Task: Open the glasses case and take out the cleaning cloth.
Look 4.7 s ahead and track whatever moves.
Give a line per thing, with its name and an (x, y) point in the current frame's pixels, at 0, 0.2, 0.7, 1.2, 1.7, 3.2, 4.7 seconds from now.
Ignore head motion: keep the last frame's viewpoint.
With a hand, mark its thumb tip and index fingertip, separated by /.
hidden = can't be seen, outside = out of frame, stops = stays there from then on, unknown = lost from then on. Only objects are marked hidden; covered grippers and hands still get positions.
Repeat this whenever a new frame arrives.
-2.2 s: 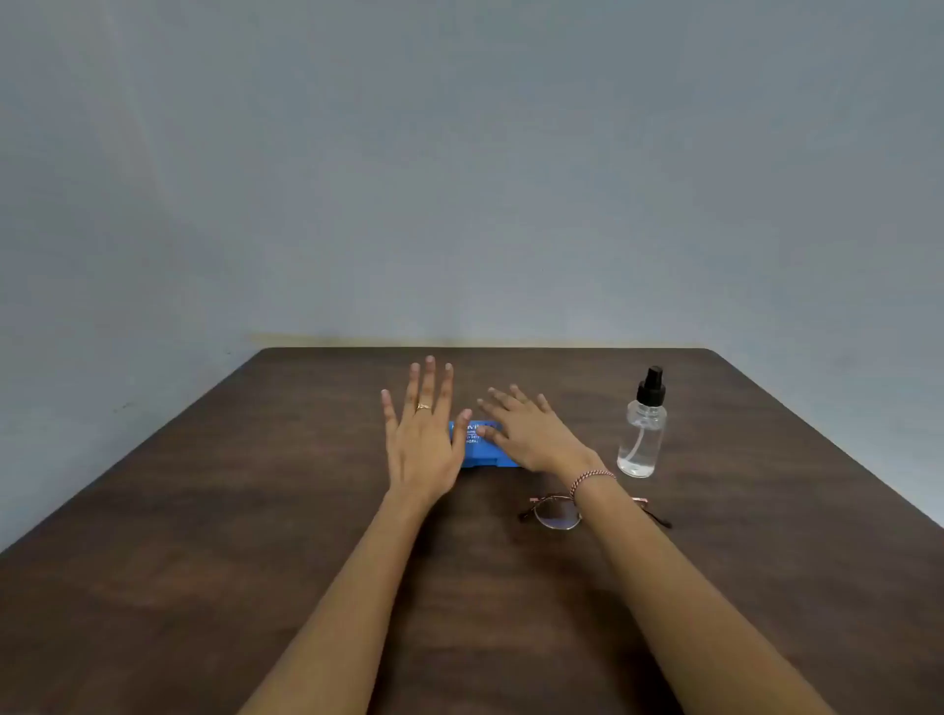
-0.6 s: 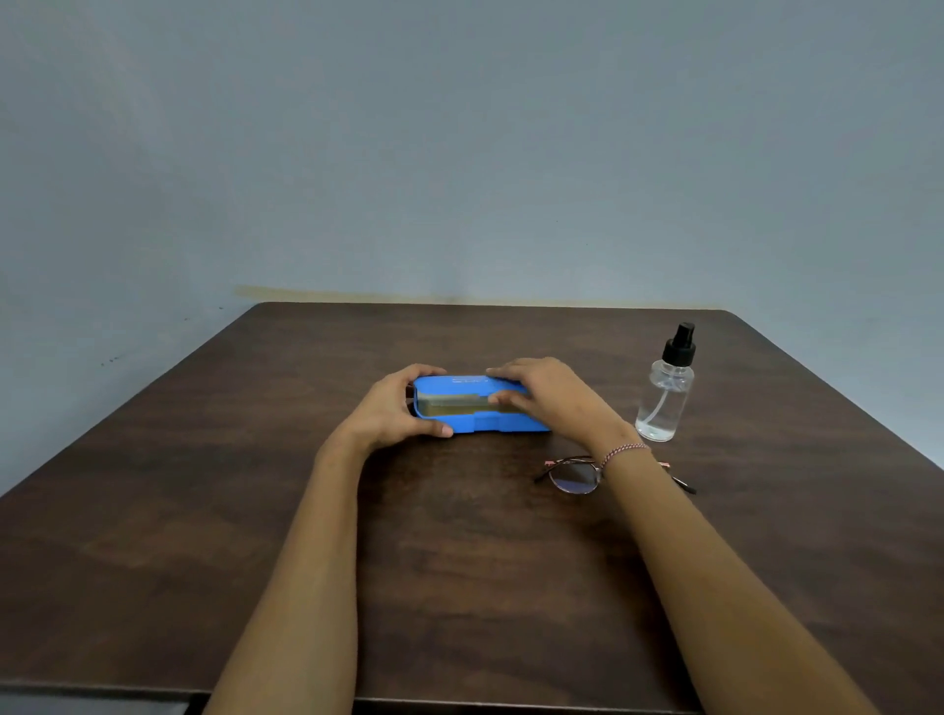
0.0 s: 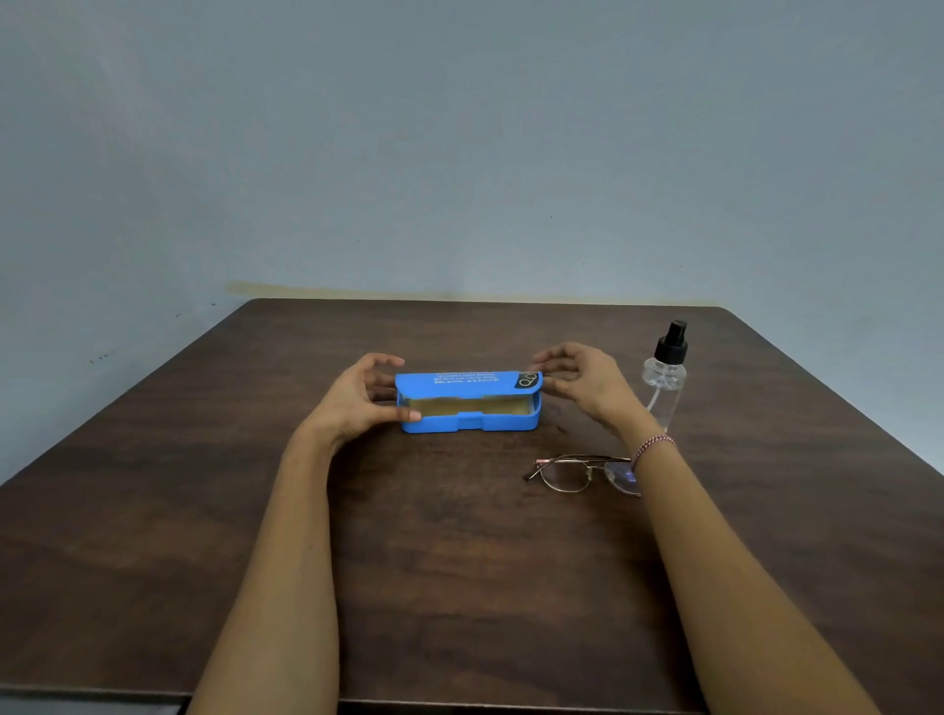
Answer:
yellow cleaning cloth: (469, 407) (469, 407) (469, 407) (469, 407) (469, 407) (474, 394) (483, 372)
left hand: (420, 417)/(408, 365) (418, 421)/(395, 387) (421, 421)/(420, 361) (423, 419)/(418, 357) (427, 375)/(417, 376) (426, 388)/(425, 387) (471, 357)/(472, 356)
right hand: (538, 385)/(536, 364) (550, 376)/(549, 364) (543, 373)/(539, 367) (539, 372)/(532, 361) (525, 372)/(527, 374) (526, 379)/(532, 380) (494, 334)/(503, 300)

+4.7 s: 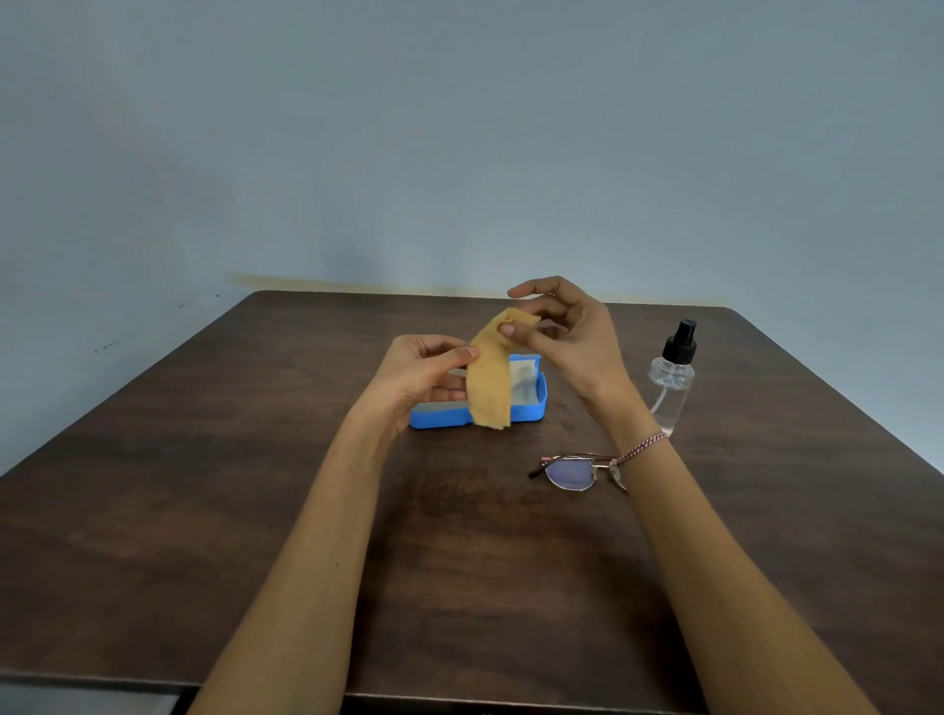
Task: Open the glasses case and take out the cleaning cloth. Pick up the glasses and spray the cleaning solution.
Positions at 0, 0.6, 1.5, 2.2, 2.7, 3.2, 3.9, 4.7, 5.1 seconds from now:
yellow cleaning cloth: (491, 367) (471, 354) (471, 361) (472, 423) (444, 471) (441, 481) stops
metal-framed glasses: (602, 470) (602, 470) (602, 470) (602, 470) (602, 470) (602, 470) (603, 470) (643, 458) (646, 448)
left hand: (477, 353)/(478, 352) (459, 330)/(460, 317) (445, 332)/(450, 327) (466, 418)/(455, 394) (437, 493)/(422, 443) (435, 430)/(416, 423) (538, 435)/(539, 433) (577, 454)/(581, 439) (580, 443)/(583, 430)
right hand: (501, 329)/(511, 295) (497, 326)/(510, 328) (483, 343)/(489, 335) (495, 417)/(495, 396) (466, 487)/(462, 426) (486, 457)/(492, 427) (679, 454)/(667, 445) (701, 451)/(698, 447) (711, 431)/(714, 430)

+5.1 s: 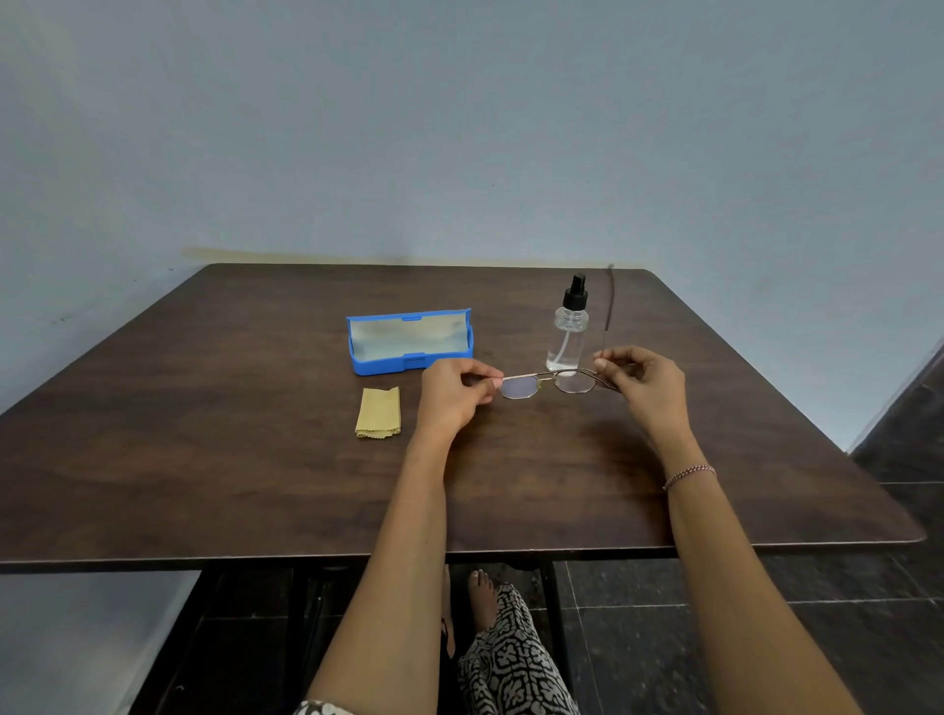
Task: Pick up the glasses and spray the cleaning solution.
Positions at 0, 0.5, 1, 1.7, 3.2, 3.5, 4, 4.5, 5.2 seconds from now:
metal-framed glasses: (547, 380) (540, 373) (551, 368) (516, 338) (532, 302) (531, 298) stops
clear spray bottle with black cap: (569, 327) (569, 327) (569, 327) (569, 327) (561, 344) (553, 348) (561, 347) (593, 341) (584, 343)
left hand: (495, 379)/(499, 369) (495, 358)/(492, 352) (502, 359)/(496, 354) (465, 341)/(464, 339) (488, 297)/(485, 308) (490, 298)/(486, 305) (483, 295)/(479, 306) (479, 297)/(477, 307) (476, 298)/(472, 305)
right hand: (597, 364)/(598, 362) (595, 367)/(594, 360) (603, 358)/(602, 352) (545, 345)/(578, 266) (538, 344)/(539, 289) (532, 350)/(530, 294) (542, 348)/(539, 288) (575, 334)/(582, 282) (563, 339)/(569, 282)

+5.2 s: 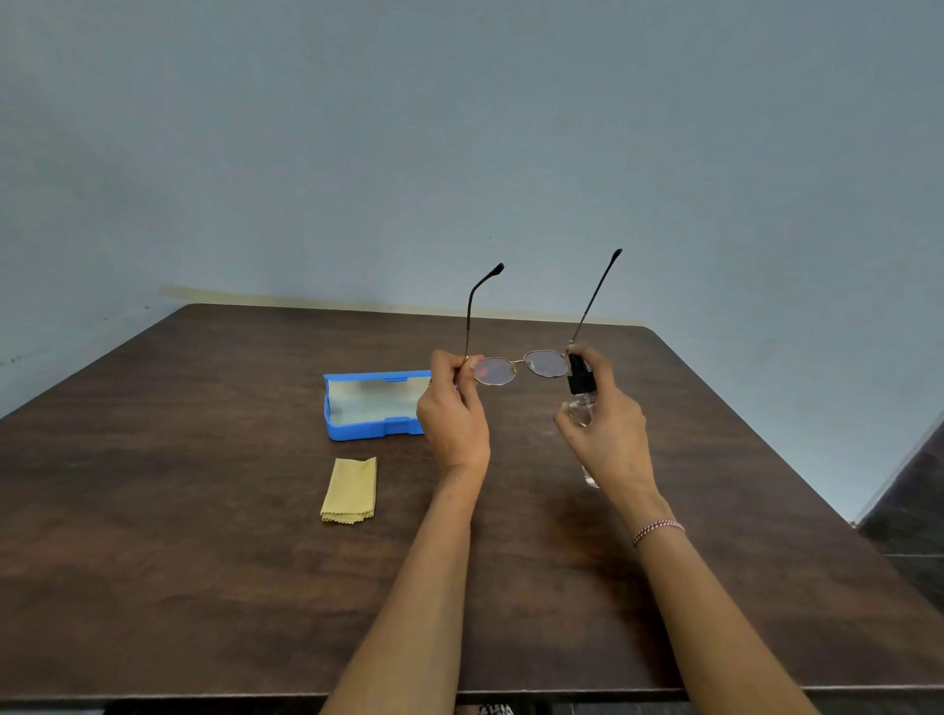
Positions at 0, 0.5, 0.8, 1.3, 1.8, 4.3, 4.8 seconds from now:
metal-framed glasses: (521, 364) (523, 374) (544, 396) (550, 423) (544, 414) hidden hidden
clear spray bottle with black cap: (586, 414) (612, 409) (638, 398) (597, 401) (577, 415) (625, 410) (625, 410)
left hand: (467, 361)/(463, 367) (468, 362)/(471, 370) (492, 375)/(493, 382) (519, 395)/(520, 394) (515, 391)/(518, 392) unknown
right hand: (562, 409)/(570, 348) (597, 399)/(608, 341) (617, 384)/(647, 328) (573, 387)/(593, 325) (552, 409)/(556, 349) (356, 444)/(343, 434) (358, 480)/(361, 467)

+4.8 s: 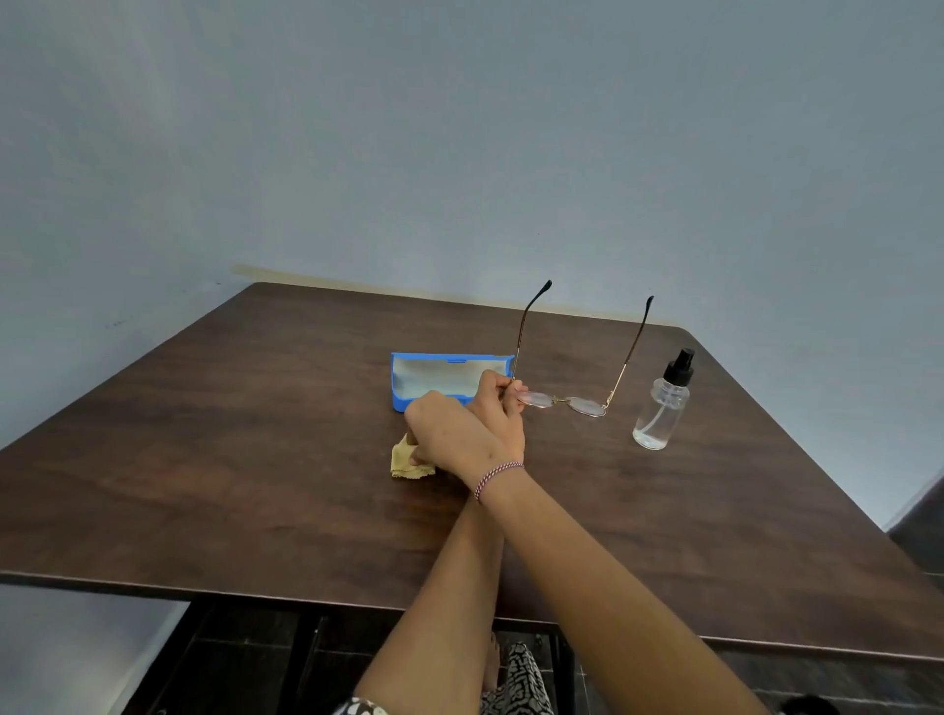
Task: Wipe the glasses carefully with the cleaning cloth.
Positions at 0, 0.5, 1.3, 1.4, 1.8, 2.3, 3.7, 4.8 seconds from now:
yellow cleaning cloth: (409, 458) (548, 361) (542, 383) (544, 379) (559, 365) (560, 365) (538, 351) (560, 361)
metal-framed glasses: hidden (560, 398) (578, 383) (579, 381) (586, 365) (585, 360) (566, 346) (569, 354)
right hand: (424, 446)/(426, 435) (557, 367)/(551, 348) (551, 403)/(544, 381) (558, 397)/(549, 375) (578, 383)/(568, 359) (564, 382)/(567, 368) (551, 370)/(540, 335) (573, 364)/(559, 337)

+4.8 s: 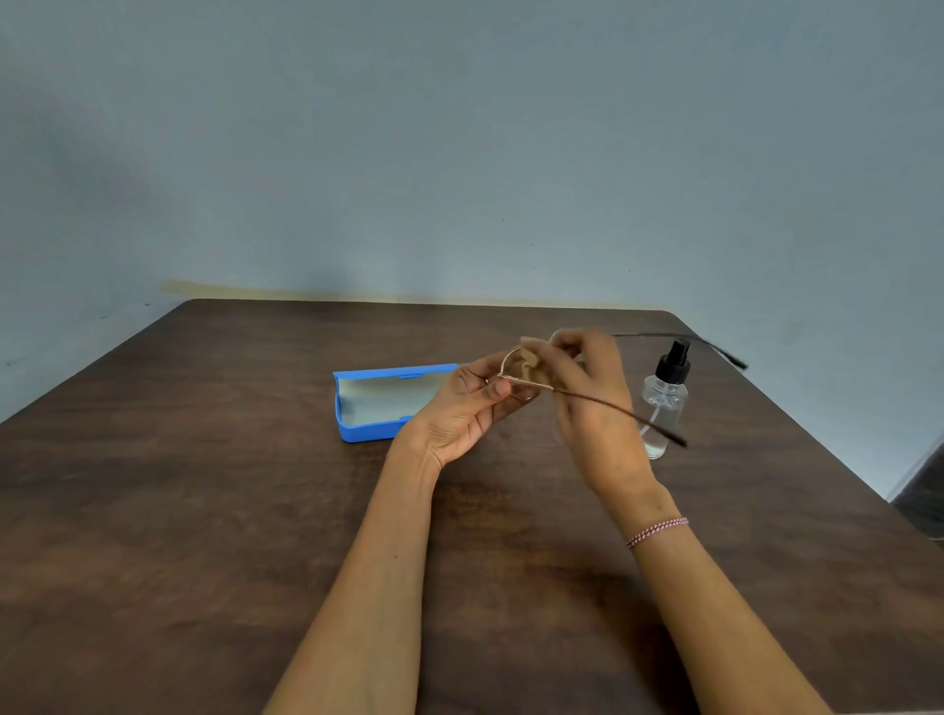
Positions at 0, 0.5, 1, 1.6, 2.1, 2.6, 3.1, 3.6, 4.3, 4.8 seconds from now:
yellow cleaning cloth: (533, 367) (542, 372) (517, 358) (533, 366) (544, 364) (516, 369) (529, 373) (531, 383) (536, 370) (551, 360)
left hand: (524, 387)/(538, 355) (535, 396)/(547, 370) (528, 393)/(543, 373) (532, 391)/(544, 349) (542, 389)/(553, 364) (517, 375)/(529, 344) (510, 376)/(527, 348) (508, 376)/(519, 346) (527, 378)/(536, 357) (524, 375)/(535, 352)
right hand: (548, 370)/(528, 338) (554, 369)/(531, 345) (531, 376)/(506, 360) (547, 366)/(531, 333) (547, 367)/(541, 346) (522, 381)/(509, 356) (538, 378)/(531, 361) (534, 385)/(530, 374) (530, 378)/(527, 357) (553, 346)/(554, 350)

